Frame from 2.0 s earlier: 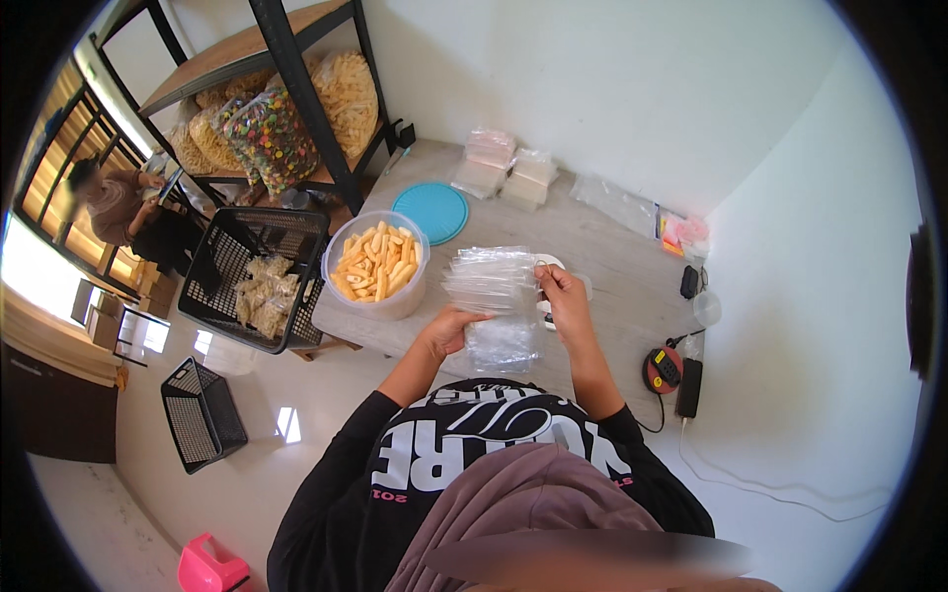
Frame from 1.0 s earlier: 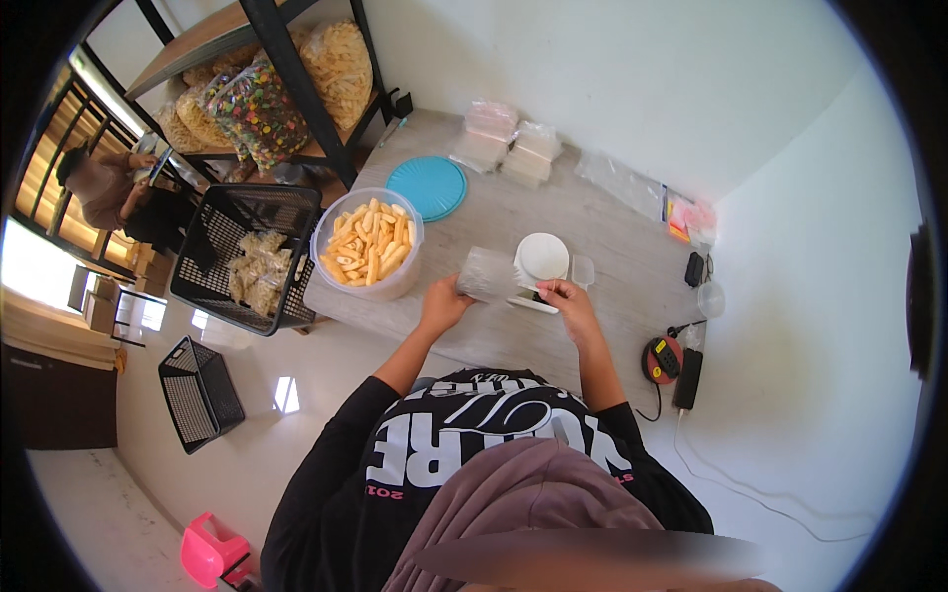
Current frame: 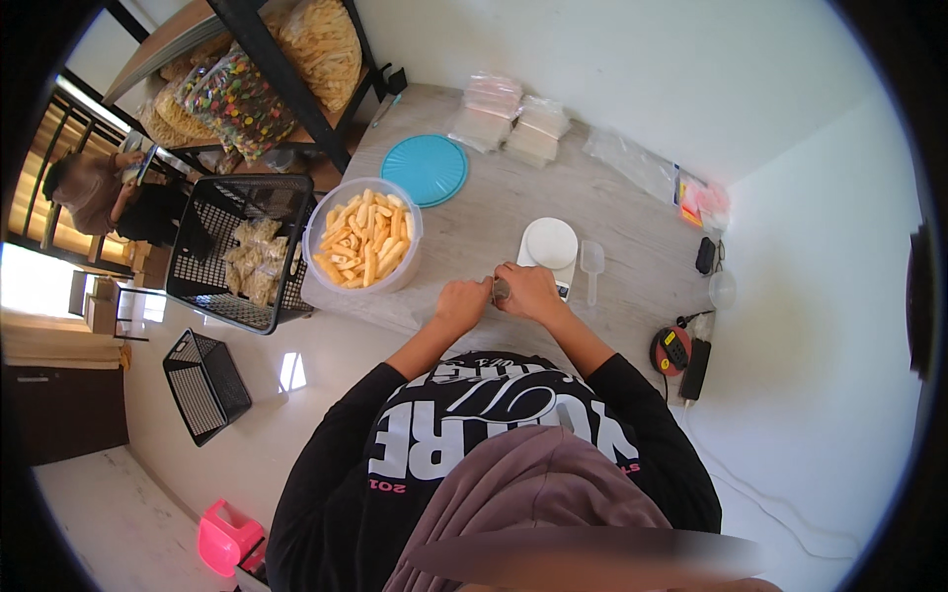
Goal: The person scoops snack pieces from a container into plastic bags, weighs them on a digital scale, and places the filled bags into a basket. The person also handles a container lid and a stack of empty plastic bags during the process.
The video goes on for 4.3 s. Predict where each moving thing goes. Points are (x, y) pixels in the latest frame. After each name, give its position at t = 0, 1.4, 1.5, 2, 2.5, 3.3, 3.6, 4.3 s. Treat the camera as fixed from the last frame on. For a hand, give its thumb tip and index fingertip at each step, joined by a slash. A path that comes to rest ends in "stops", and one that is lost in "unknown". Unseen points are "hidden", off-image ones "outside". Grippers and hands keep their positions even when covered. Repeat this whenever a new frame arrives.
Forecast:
stack of small clear plastic bags: (498, 292) (494, 302) (495, 301) (494, 294) (479, 278) stops
stack of pink-topped zip bags: (484, 111) (484, 111) (484, 111) (484, 111) (484, 111) (487, 105) (486, 105) (455, 98)
left hand: (478, 299)/(482, 285) (475, 311)/(472, 294) (478, 309)/(472, 289) (490, 299)/(487, 277) (473, 274)/(461, 258) (503, 131)/(474, 108) (507, 135)/(470, 110) (455, 105)/(447, 108)
right hand: (502, 301)/(503, 278) (493, 322)/(507, 281) (497, 320)/(515, 280) (514, 308)/(520, 285) (572, 286)/(573, 280) (564, 246)/(566, 242) (568, 245)/(570, 240) (583, 246)/(584, 243)

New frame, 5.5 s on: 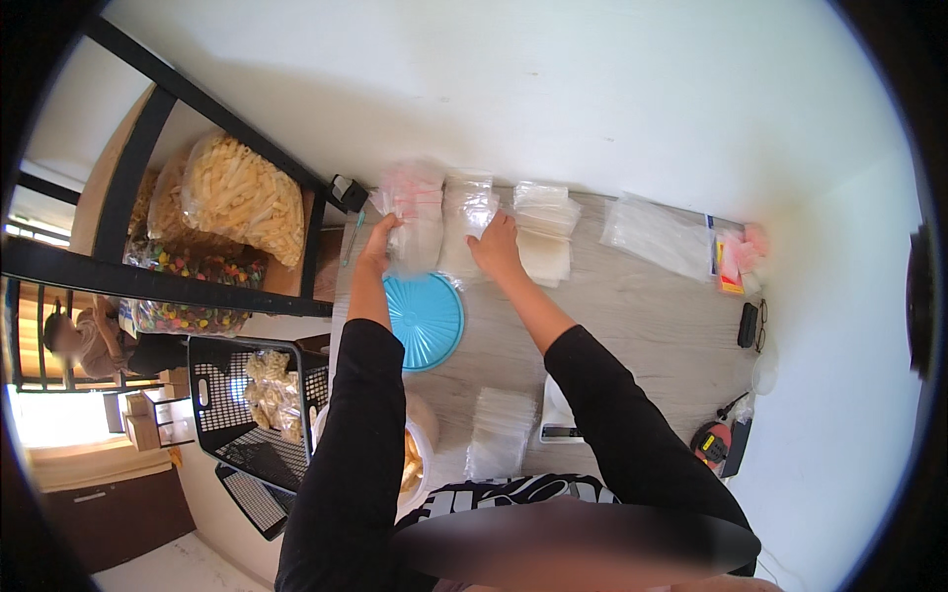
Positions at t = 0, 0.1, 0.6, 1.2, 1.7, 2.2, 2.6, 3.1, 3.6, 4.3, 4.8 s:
stack of small clear plastic bags: (501, 432) (501, 432) (501, 432) (501, 432) (501, 432) (501, 432) (501, 432) (501, 432) (501, 432) (480, 385) (463, 390)
stack of pink-topped zip bags: (412, 216) (413, 216) (416, 216) (421, 216) (418, 214) (475, 207) (471, 223) stops
bundle of large clear zip bags: (468, 226) (469, 226) (467, 229) (465, 226) (483, 225) (552, 277) (596, 332) (551, 426) (467, 466) (464, 463) (494, 455)
left hand: (398, 216)/(405, 216) (399, 215)/(406, 216) (403, 217)/(411, 219) (415, 215)/(421, 218) (408, 213)/(419, 216) (504, 222)/(460, 204) (565, 295)/(551, 278) (535, 427)/(532, 395) (450, 483)/(447, 449) (446, 480)/(442, 441) (482, 459)/(491, 424)
right hand: (471, 237)/(499, 214) (468, 232)/(501, 215) (457, 233)/(484, 231) (459, 213)/(479, 217) (496, 224)/(504, 216) (576, 281)/(572, 265) (617, 344)/(615, 318) (586, 434)/(574, 406) (522, 440)/(531, 429) (489, 364)/(487, 367) (547, 425)/(528, 416)

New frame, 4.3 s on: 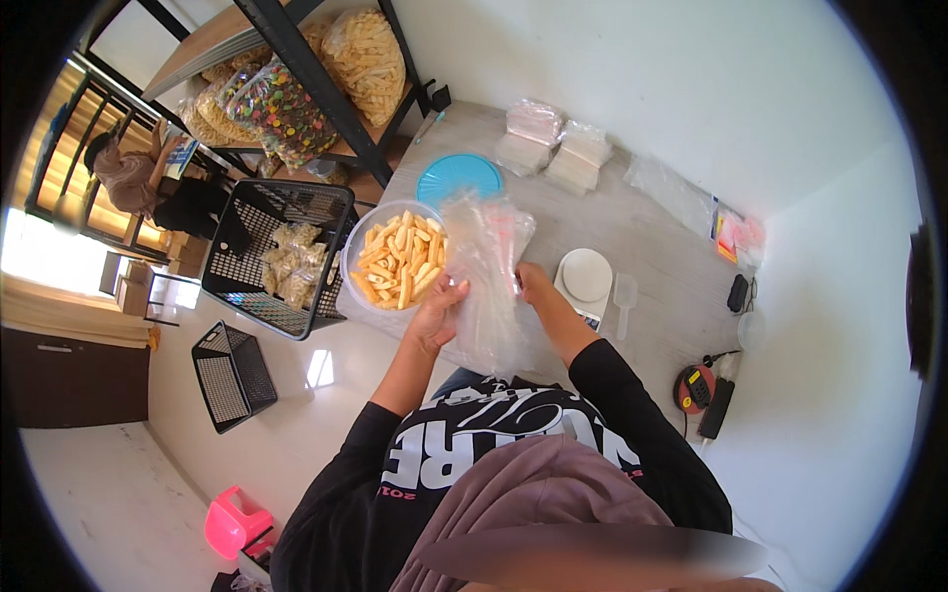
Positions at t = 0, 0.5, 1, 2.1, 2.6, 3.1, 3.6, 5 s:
stack of small clear plastic bags: (496, 274) (496, 230) stops
stack of pink-topped zip bags: (527, 136) (527, 136) (527, 136) (527, 136) (527, 136) (527, 136) hidden (508, 148)
bundle of large clear zip bags: (484, 278) (513, 279) (526, 292) (514, 314) (526, 308) (551, 273) (525, 114) (460, 130)
left hand: (466, 283)/(470, 256) (502, 278)/(514, 259) (505, 295)/(510, 281) (494, 314)/(502, 295) (510, 308)/(514, 294) (538, 271)/(541, 259) (513, 110)/(509, 100) (462, 125)/(453, 117)
right hand: (509, 258)/(506, 264) (565, 248)/(549, 247) (568, 281)/(562, 281) (566, 293)/(555, 287) (564, 293)/(561, 284) (601, 263)/(594, 254) (614, 204)/(607, 197) (523, 147)/(530, 155)

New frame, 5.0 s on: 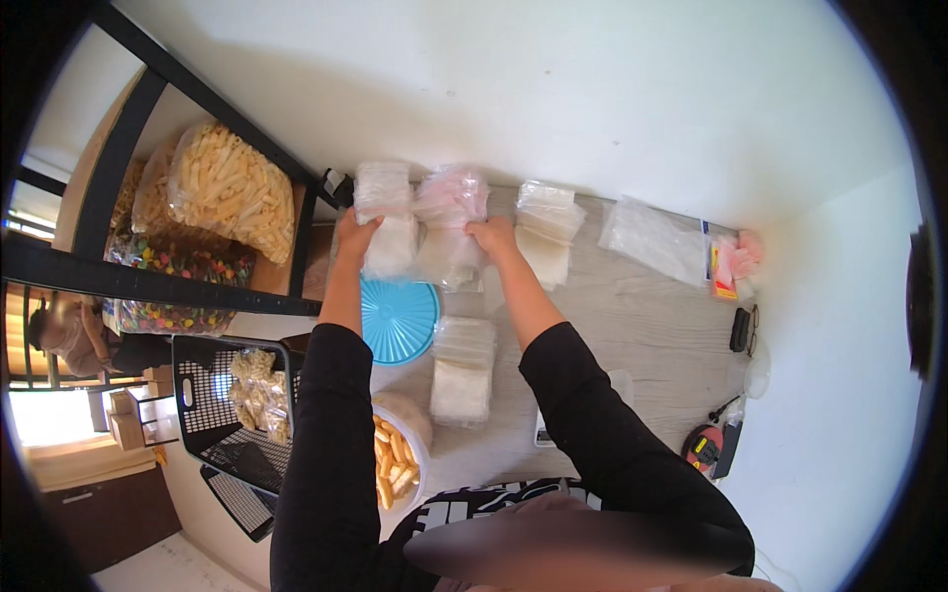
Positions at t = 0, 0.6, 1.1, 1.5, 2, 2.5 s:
stack of pink-topped zip bags: (449, 223) (475, 202) (468, 224) stops
single clear zip bag: hidden hidden (514, 254) (508, 315) (495, 416) (466, 428)
left hand: (385, 214)/(372, 202) (446, 215)/(443, 202) (424, 208)/(423, 213) (503, 247)/(485, 244) (499, 423)/(486, 401) (465, 430)/(456, 406)
right hand: (468, 225)/(477, 227) (507, 198)/(507, 204) (501, 211)/(516, 208) (521, 270)/(524, 264) (484, 344)/(506, 325) (481, 332)/(493, 320)

